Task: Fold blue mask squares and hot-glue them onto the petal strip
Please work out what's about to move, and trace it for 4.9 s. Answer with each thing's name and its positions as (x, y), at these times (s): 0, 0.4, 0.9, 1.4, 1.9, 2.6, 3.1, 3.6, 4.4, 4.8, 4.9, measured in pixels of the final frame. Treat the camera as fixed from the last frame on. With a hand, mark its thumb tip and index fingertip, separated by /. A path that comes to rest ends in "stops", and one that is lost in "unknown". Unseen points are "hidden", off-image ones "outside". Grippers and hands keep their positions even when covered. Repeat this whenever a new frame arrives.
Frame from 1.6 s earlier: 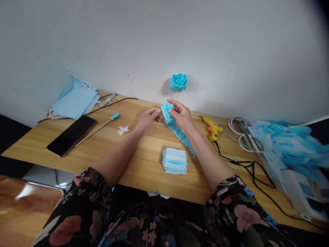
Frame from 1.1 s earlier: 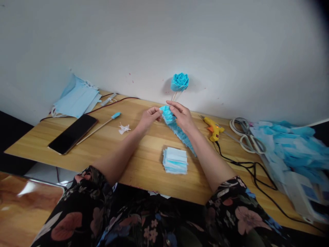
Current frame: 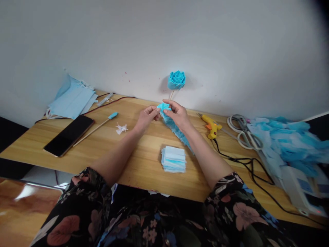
left hand: (162, 108)/(158, 113) (165, 111)/(159, 115) (164, 111)/(158, 115) (166, 113)/(160, 117) (165, 112)/(159, 116) (162, 110)/(158, 114) (163, 110)/(158, 115) (162, 110)/(158, 114) (165, 111)/(160, 115) stops
right hand: (163, 110)/(162, 101) (163, 111)/(161, 103) (165, 108)/(164, 100) (162, 109)/(162, 99) (165, 107)/(164, 99) (167, 104)/(165, 100) (162, 111)/(162, 101) (165, 108)/(166, 97) (163, 109)/(163, 100) (167, 104)/(165, 100) (166, 104)/(165, 100)

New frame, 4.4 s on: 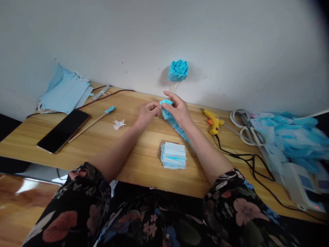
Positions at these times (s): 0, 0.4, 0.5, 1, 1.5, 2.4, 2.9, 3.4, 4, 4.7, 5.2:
left hand: (165, 105)/(160, 109) (166, 106)/(160, 110) (166, 105)/(160, 110) (163, 104)/(159, 109) (163, 102)/(158, 107) (160, 102)/(157, 106) (153, 111)/(155, 111) (122, 159)/(126, 158) (162, 107)/(160, 107) stops
right hand: (162, 102)/(163, 93) (167, 97)/(165, 93) (166, 98)/(165, 93) (169, 96)/(166, 93) (169, 96)/(169, 89) (164, 101)/(165, 90) (170, 97)/(171, 90) (166, 99)/(167, 91) (165, 103)/(165, 92) (163, 106)/(164, 95) (168, 101)/(170, 90)

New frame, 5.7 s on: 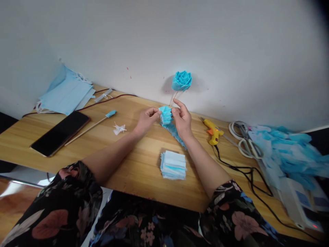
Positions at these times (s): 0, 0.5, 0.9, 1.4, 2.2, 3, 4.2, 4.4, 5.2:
left hand: (163, 111)/(160, 115) (164, 113)/(161, 117) (167, 116)/(163, 119) (163, 111)/(160, 116) (168, 117)/(163, 120) (164, 112)/(161, 116) (162, 109)/(159, 116) (164, 113)/(160, 118) (168, 116)/(164, 120)
right hand: (172, 109)/(172, 100) (169, 110)/(169, 102) (166, 111)/(167, 103) (174, 106)/(170, 101) (168, 110)/(169, 102) (167, 111)/(167, 102) (168, 110)/(166, 111) (168, 110)/(165, 104) (168, 110)/(168, 104)

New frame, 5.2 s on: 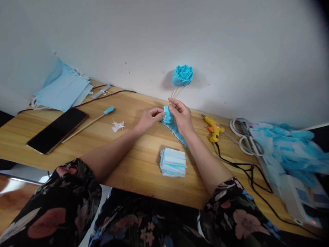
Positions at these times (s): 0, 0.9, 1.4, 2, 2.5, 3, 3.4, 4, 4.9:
blue mask petal strip: (171, 124) (175, 130) (176, 131) (175, 130) (174, 128) (172, 127) (172, 127) (169, 124) (168, 122)
left hand: (168, 113)/(164, 116) (163, 108)/(159, 113) stops
right hand: (168, 106)/(168, 100) (210, 99)/(203, 100) (209, 130)/(216, 136) (208, 122)/(207, 117) (170, 111)/(168, 104) (169, 109)/(168, 103) (172, 110)/(170, 104) (175, 109)/(178, 96) (170, 111)/(171, 100)

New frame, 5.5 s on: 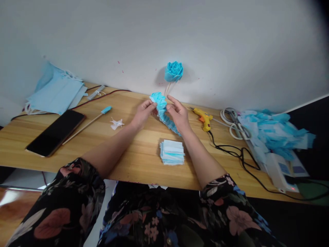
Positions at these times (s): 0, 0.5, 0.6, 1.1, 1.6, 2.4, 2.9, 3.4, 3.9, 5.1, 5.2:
blue mask petal strip: (163, 117) (164, 117) (164, 117) (164, 120) (169, 117) (174, 104) (175, 101) (178, 96) (178, 88) (179, 85) (179, 85)
left hand: (158, 101)/(155, 108) (159, 103)/(155, 108) (159, 102)/(155, 107) (161, 105)/(156, 108) (171, 88)/(169, 94) (175, 85)/(174, 80) (175, 87)/(175, 75) (178, 89)/(176, 75) (177, 84)/(174, 70) (178, 91)/(177, 70) (177, 91)/(175, 69)
right hand: (167, 104)/(166, 96) (167, 104)/(166, 96) (165, 106)/(164, 97) (167, 102)/(165, 95) (174, 100)/(170, 93) (179, 94)/(176, 94) (184, 90)/(176, 90) (182, 92)/(178, 86) (180, 94)/(178, 81) (183, 90)/(179, 93) (185, 89)/(179, 91)

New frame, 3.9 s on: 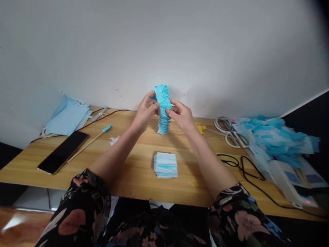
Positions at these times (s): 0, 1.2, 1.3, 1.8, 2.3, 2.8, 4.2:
left hand: (161, 103)/(159, 93) (163, 109)/(161, 92) (162, 109)/(160, 92) (160, 101)/(160, 90) (161, 108)/(160, 91) (163, 108)/(161, 91) (160, 103)/(155, 86)
right hand: (165, 111)/(164, 100) (167, 108)/(165, 110) (168, 107)/(165, 109) (167, 109)/(165, 112) (170, 105)/(167, 110) (167, 109)/(170, 115) (167, 108)/(166, 111)

